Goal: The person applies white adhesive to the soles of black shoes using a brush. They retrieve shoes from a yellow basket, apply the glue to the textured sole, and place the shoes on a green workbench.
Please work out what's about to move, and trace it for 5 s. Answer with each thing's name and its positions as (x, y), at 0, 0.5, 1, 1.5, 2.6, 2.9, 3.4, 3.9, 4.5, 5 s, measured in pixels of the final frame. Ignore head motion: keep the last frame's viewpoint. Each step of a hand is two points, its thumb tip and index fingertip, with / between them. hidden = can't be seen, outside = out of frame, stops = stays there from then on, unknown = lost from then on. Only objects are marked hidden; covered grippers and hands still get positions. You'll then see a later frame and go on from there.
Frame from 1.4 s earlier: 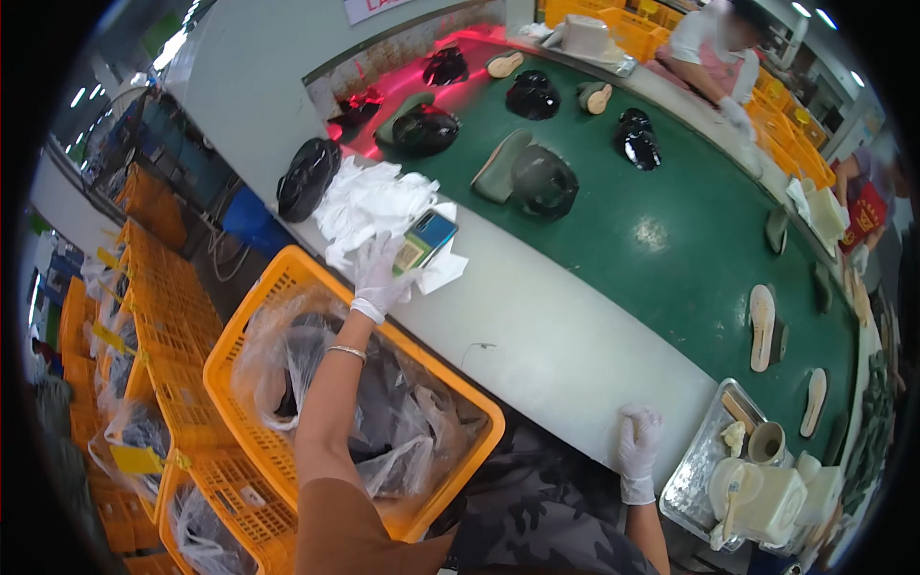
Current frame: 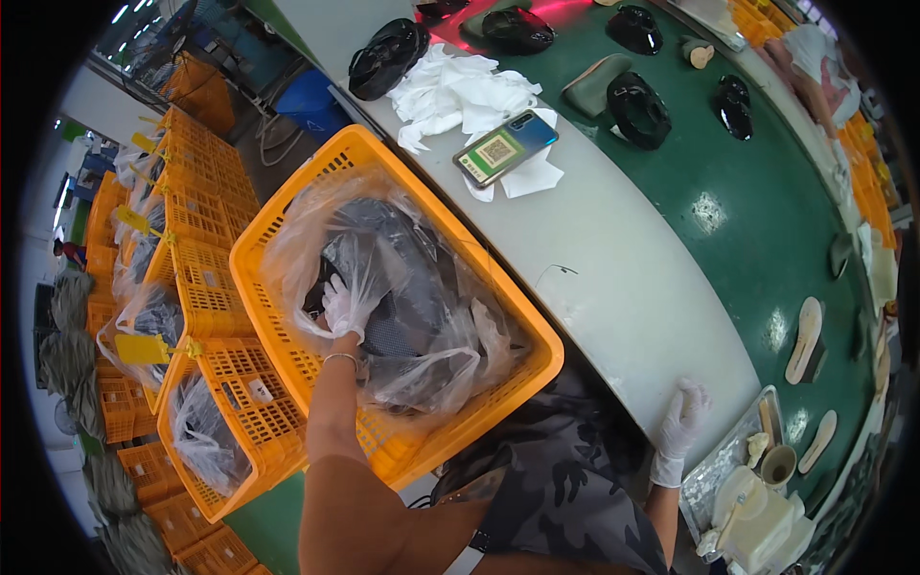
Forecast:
stack of glossy black shoe uppers: hidden (330, 287) (334, 289) (344, 287) (679, 248) (599, 259) (589, 249) (620, 265) (595, 238) (616, 248)
glossy black shoe upper with mesh lining: hidden hidden hidden hidden hidden hidden hidden hidden (671, 290) (731, 415)
left hand: (372, 297)/(335, 275) (371, 296)/(337, 277) (360, 296)/(332, 292) (366, 298)/(343, 296) (596, 235)/(641, 217) (546, 265)/(564, 245) (509, 237)/(522, 211) (594, 350)/(614, 307) (568, 329)/(559, 263) (603, 364)/(626, 339)
right hand: (681, 394)/(682, 384) (683, 391)/(682, 384) (684, 392)/(683, 384) (683, 393)/(683, 385) (675, 391)/(682, 382) (660, 390)/(664, 383) (661, 390)/(666, 383) (660, 335)/(691, 300) (702, 325)/(697, 283) (734, 457)/(742, 418)

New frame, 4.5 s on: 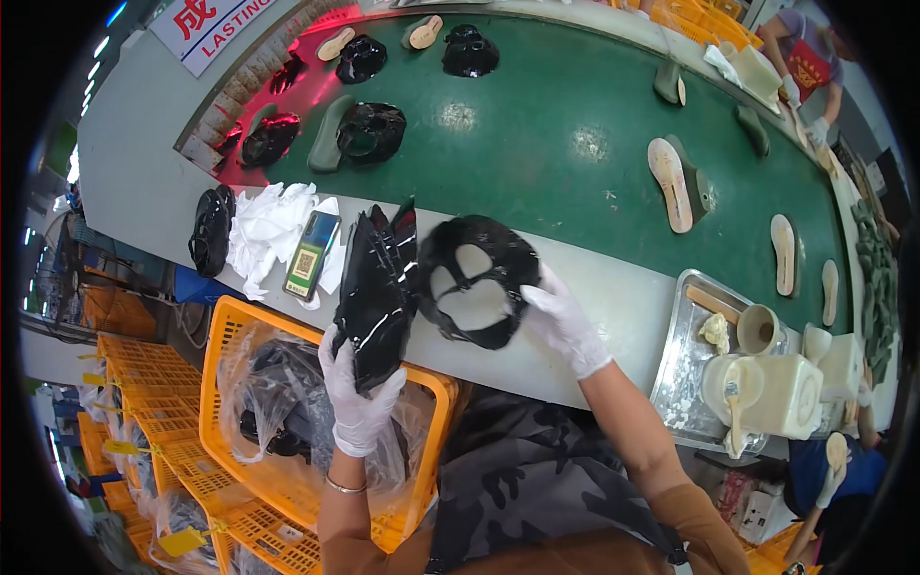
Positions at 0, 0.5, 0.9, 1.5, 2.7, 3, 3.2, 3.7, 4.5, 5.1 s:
stack of glossy black shoe uppers: (377, 292) (418, 282) stops
glossy black shoe upper with mesh lining: (479, 280) (633, 339) (653, 371) (655, 352) (659, 437) (658, 422) (645, 421) (642, 406) (655, 385) (668, 377)
wooden-handled glue brush: (735, 414) (735, 414) (735, 414) (733, 413) (787, 414) (779, 411) (789, 408) (782, 401) (772, 425) (776, 416)
left hand: (403, 373)/(356, 332) (449, 382)/(440, 356) (632, 365)/(645, 321) (638, 377)/(652, 331) (669, 424)/(669, 430) (672, 416)/(661, 421) (661, 410)/(648, 411) (658, 396)/(643, 384) (642, 390)/(656, 364) (654, 389)/(665, 353)
right hand: (525, 289)/(511, 251) (662, 376)/(657, 330) (654, 426)/(667, 378) (722, 429)/(734, 422) (775, 409)/(784, 394) (770, 406)/(770, 401) (787, 405)/(781, 400) (786, 403)/(780, 387) (786, 430)/(778, 418) (792, 425)/(785, 413)

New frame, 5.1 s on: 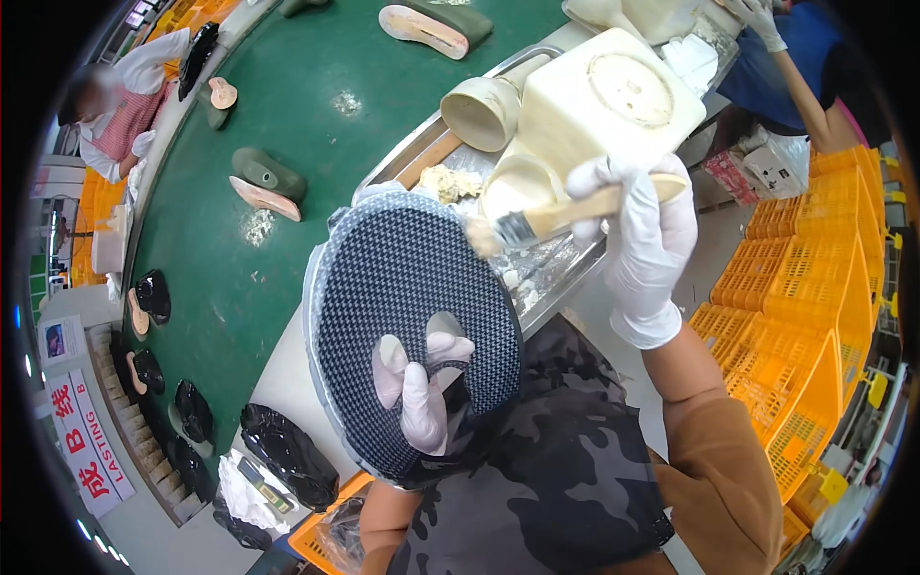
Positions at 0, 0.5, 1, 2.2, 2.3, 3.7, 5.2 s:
glossy black shoe upper with mesh lining: (414, 338) (412, 335) (410, 319) (350, 383) (353, 383) (355, 326) (395, 318)
wooden-handled glue brush: (572, 214) (554, 227) (540, 248) (547, 319) (547, 318) (500, 232) (565, 248)
left hand: (409, 373)/(380, 332) (415, 371)/(380, 347) (379, 325)/(413, 271) (339, 363)/(308, 317) (354, 365)/(320, 323) (360, 375)/(317, 344) (402, 367)/(376, 329)
right hand: (628, 177)/(600, 172) (592, 194)/(587, 174) (553, 231)/(551, 204) (541, 334)/(552, 301) (544, 331)/(556, 301) (516, 217)/(514, 196) (607, 210)/(591, 199)

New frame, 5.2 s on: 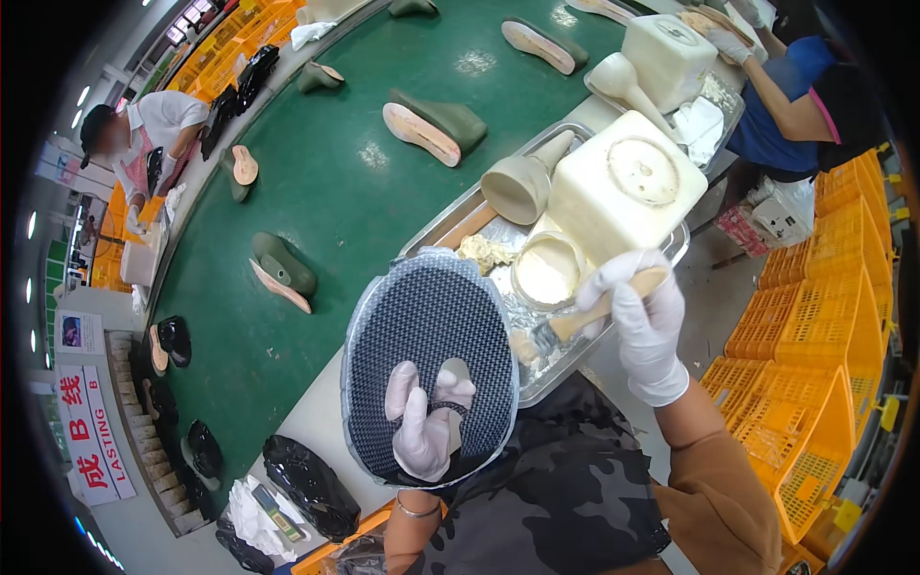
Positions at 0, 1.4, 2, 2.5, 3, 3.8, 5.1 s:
glossy black shoe upper with mesh lining: (430, 369) (347, 234) (312, 228) (306, 222) (302, 231) (273, 290) (273, 290)
wooden-handled glue brush: (586, 313) (600, 193) (606, 200) (600, 198) (614, 189) (618, 161) (610, 151)
left hand: (439, 411)/(418, 376) (313, 253)/(291, 226) (295, 224)/(289, 213) (299, 247)/(296, 225) (297, 243)/(293, 224) (244, 513)/(234, 510) (199, 561)/(194, 559)
right hand: (619, 283)/(608, 273) (618, 146)/(614, 152) (627, 150)/(626, 158) (619, 153)/(620, 158) (640, 143)/(635, 139) (644, 106)/(630, 102) (635, 103)/(618, 100)

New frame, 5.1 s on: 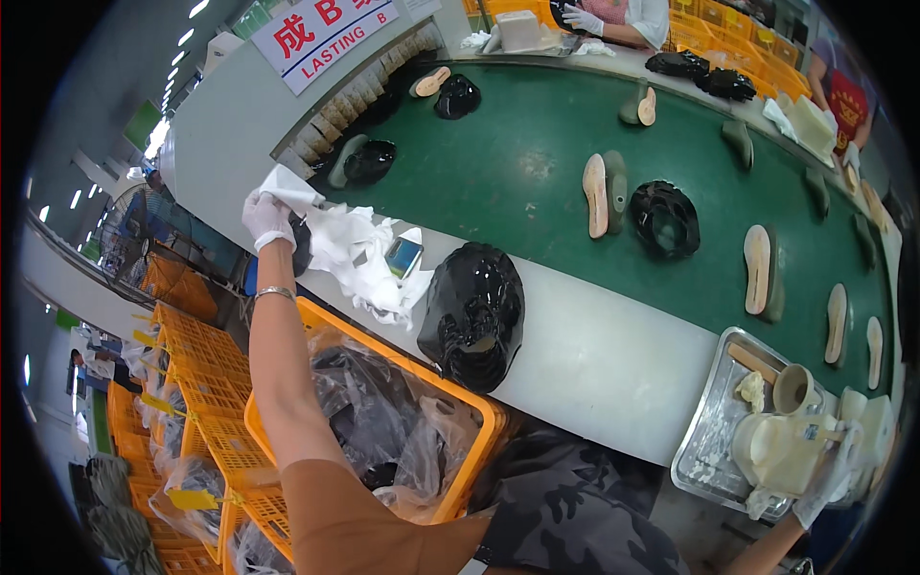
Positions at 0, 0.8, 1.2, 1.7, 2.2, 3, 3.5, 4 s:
white wiping cloth: hidden hidden hidden (339, 249) (262, 199) (731, 351) (706, 355) (728, 387)
left hand: (268, 190)/(267, 182) (331, 239)/(328, 234) (366, 279)/(362, 272) (347, 257)/(345, 250) (231, 185)/(233, 180) (650, 345)/(658, 332) (612, 380)/(637, 362) (648, 423)/(673, 369)

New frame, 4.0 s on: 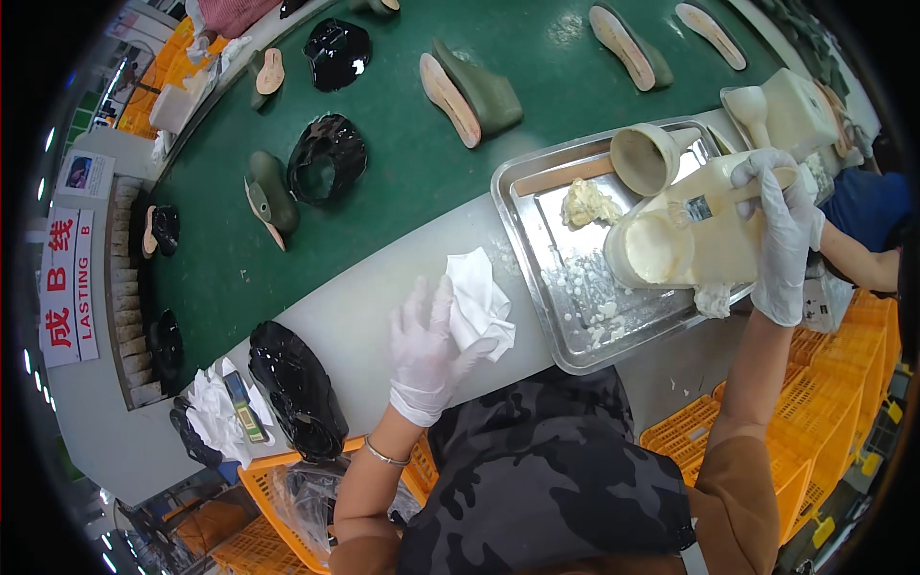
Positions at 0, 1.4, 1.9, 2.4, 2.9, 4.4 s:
glossy black shoe upper with mesh lining: (326, 158) (291, 229) (431, 356) (390, 375) (411, 375) (210, 214)
wooden-handled glue brush: (729, 198) (724, 227) (693, 292) (686, 291) (705, 288) (714, 238)
left hand: (494, 346)/(459, 285) (290, 249)/(299, 221) (426, 365)/(432, 346) (377, 388)/(375, 365) (358, 411)/(376, 398) (201, 243)/(213, 222)
right hand: (765, 166)/(752, 162) (783, 216)/(775, 206) (729, 308)/(732, 291) (717, 306)/(720, 288) (731, 309)/(731, 288) (743, 243)/(738, 233)

